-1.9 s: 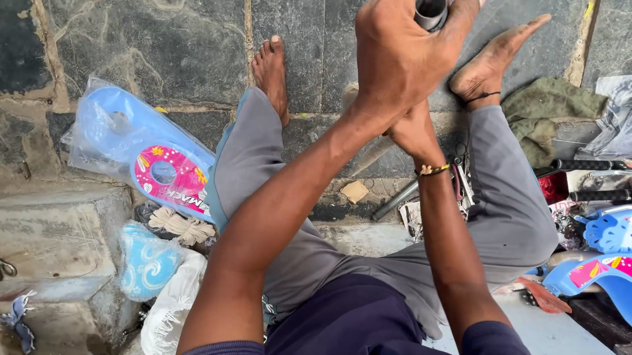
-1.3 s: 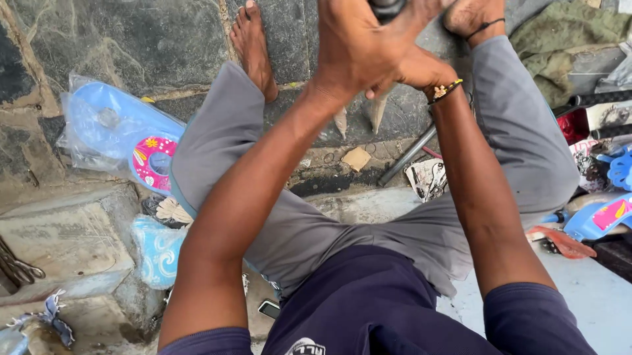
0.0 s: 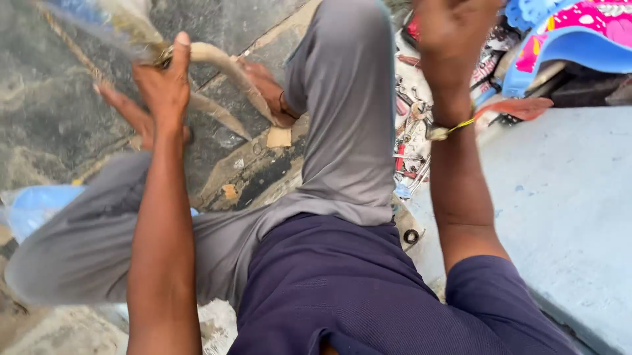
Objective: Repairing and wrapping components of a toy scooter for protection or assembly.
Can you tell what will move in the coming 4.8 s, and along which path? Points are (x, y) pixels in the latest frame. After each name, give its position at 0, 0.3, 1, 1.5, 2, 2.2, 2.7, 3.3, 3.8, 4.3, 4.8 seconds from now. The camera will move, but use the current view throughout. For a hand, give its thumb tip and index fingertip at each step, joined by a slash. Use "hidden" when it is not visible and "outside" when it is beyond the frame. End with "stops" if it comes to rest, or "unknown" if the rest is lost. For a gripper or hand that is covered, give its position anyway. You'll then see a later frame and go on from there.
plastic-wrapped blue cycle frame with fork: (123, 25) outside outside (148, 1) (181, 40) (172, 29) (151, 7) (154, 5) (148, 1) (162, 2) (140, 16)
silver slip-joint pliers: hidden (414, 164) (414, 164) (439, 155) (511, 55) (357, 37) (274, 68) (257, 97) (259, 90) (244, 93) (431, 135)
black threaded headset cup: hidden hidden hidden hidden (138, 35) (138, 35) (135, 34) (146, 32) (131, 34) (123, 34) (123, 34)
left hand: (182, 36)/(164, 42) (195, 29)/(176, 33) (205, 18)/(186, 25) (213, 34)/(201, 48) (239, 59)/(218, 66) (247, 67)/(215, 64) (241, 68)/(221, 73) (239, 65)/(223, 70) (240, 67)/(227, 69) (237, 74)/(227, 72) (227, 54)/(200, 53)
right hand: outside/(434, 18) (457, 78)/(453, 78) (428, 107)/(444, 105) (453, 145)/(452, 151) (492, 107)/(506, 108) (377, 133)/(352, 110) (283, 142)/(229, 129) (196, 177)/(184, 169) (209, 173)/(199, 162) (253, 151)/(220, 141) (435, 140)/(437, 147)

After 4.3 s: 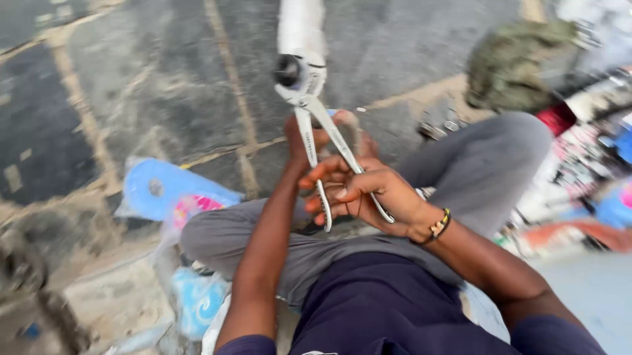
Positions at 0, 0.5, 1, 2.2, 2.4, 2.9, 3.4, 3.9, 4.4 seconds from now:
plastic-wrapped blue cycle frame with fork: (302, 51) (281, 56) (291, 62) (297, 57) (291, 57) (286, 27) (280, 60) stops
silver slip-joint pliers: (316, 128) (466, 216) hidden hidden hidden hidden hidden hidden hidden
black metal basket bracket: hidden hidden hidden hidden hidden (604, 204) (462, 201) (291, 211) (273, 145)
black headset lock nut: hidden hidden hidden hidden hidden (617, 208) (467, 215) (428, 180) (385, 143)
left hand: (331, 117)/(322, 112) (329, 99)/(307, 92) (323, 92)/(294, 85) (335, 109)/(300, 86) (330, 110)/(292, 88) (327, 97)/(281, 73) (401, 182)/(406, 162) (282, 215)/(288, 205) (287, 160)/(279, 153)
right hand: (351, 189)/(325, 172) (476, 223)/(476, 230) (537, 166)/(549, 150) (558, 131)/(561, 127) (572, 159)/(574, 160) (609, 210)/(611, 208) (483, 220)/(482, 213) (432, 196)/(428, 191) (386, 162)/(376, 132)

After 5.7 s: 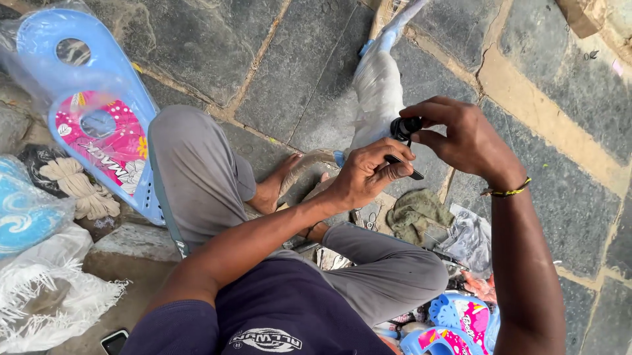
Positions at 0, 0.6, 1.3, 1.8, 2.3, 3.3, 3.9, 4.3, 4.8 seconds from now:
plastic-wrapped blue cycle frame with fork: (377, 110) (377, 110) (377, 110) (377, 110) (377, 110) (381, 115) (386, 110) (411, 124) (420, 102)
black metal basket bracket: (403, 163) (406, 163) (411, 164) (407, 166) (406, 161) (393, 122) (393, 122) (393, 122) (434, 135)
black headset lock nut: (410, 124) (409, 125) (417, 123) (410, 127) (410, 122) (424, 103) stops
left hand: (408, 172)/(406, 168) (409, 172)/(408, 168) (416, 174)/(415, 172) (410, 173)/(413, 169) (412, 171)/(414, 163) (388, 163)/(364, 157) (389, 155)/(372, 140) (409, 169)/(402, 133) (455, 159)/(458, 152)
right hand: (414, 136)/(406, 116) (412, 138)/(400, 119) (417, 113)/(430, 114) (428, 99)/(440, 93) (414, 113)/(426, 116) (483, 310)/(481, 306) (380, 293)/(376, 293) (351, 290)/(352, 287) (342, 285)/(340, 284)

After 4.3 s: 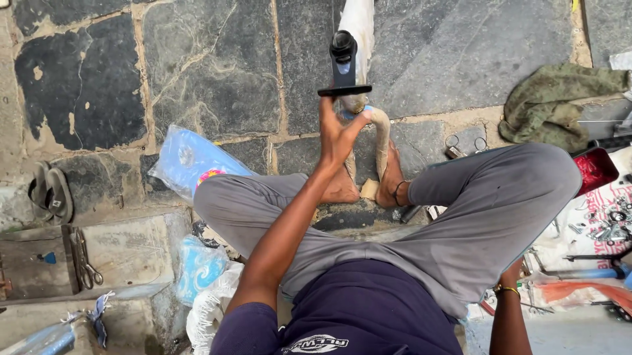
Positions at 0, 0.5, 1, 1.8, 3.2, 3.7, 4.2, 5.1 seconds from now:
plastic-wrapped blue cycle frame with fork: (354, 64) (341, 38) stops
black metal basket bracket: (344, 81) (326, 80) (323, 53) hidden hidden (305, 54) stops
large double open-ended wrench: hidden hidden (462, 249) (462, 249) (461, 259) outside (351, 143) (302, 160)
left hand: (368, 113)/(341, 85) (346, 93)/(344, 83) (332, 63)/(334, 53) (328, 85)/(327, 59) (297, 128)/(293, 130) (399, 148)/(405, 144) (312, 118)/(325, 138) (281, 142)/(281, 158)
right hand: (500, 241)/(506, 237) (486, 240)/(486, 238) (475, 237)/(473, 239) (466, 251)/(471, 248) (467, 255)/(476, 257) outside (565, 208)/(561, 207) (551, 235)/(557, 235)

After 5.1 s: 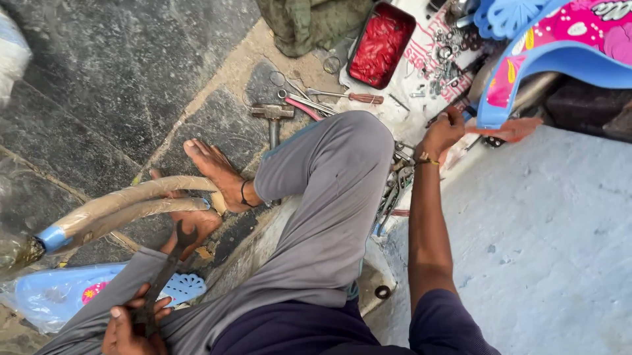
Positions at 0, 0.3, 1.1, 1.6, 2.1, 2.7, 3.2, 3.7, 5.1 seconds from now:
plastic-wrapped blue cycle frame with fork: (15, 247) (15, 247) (15, 247) (15, 247) outside outside outside outside outside
large double open-ended wrench: (164, 276) (181, 244) (188, 312) (194, 270) outside outside outside outside outside
left hand: (112, 312)/(137, 307) (86, 299)/(143, 274) (117, 348)/(146, 333) outside/(87, 342) outside outside outside outside outside
right hand: (446, 116)/(452, 109) (351, 210)/(352, 200) (189, 313)/(186, 309) (199, 284)/(182, 276) outside outside outside outside outside

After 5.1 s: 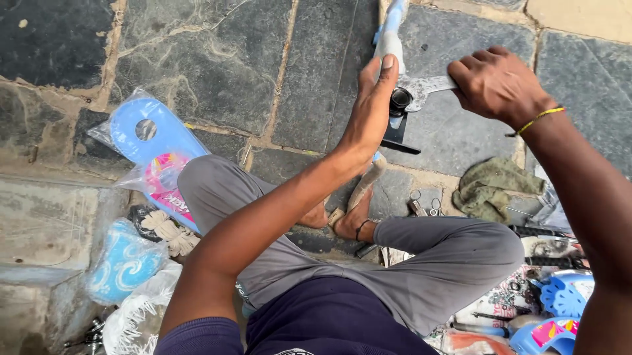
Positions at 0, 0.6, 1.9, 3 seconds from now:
plastic-wrapped blue cycle frame with fork: (391, 67) (389, 59) (398, 83) (402, 139)
black headset lock nut: (401, 99) (399, 97) (410, 97) (409, 113)
large double open-ended wrench: (449, 83) (439, 62) hidden (468, 142)
left hand: (386, 64)/(377, 57) (391, 58)/(380, 70) (394, 63)/(401, 67) (413, 85)/(416, 99)
right hand: (453, 76)/(468, 75) (428, 84)/(446, 53) unknown

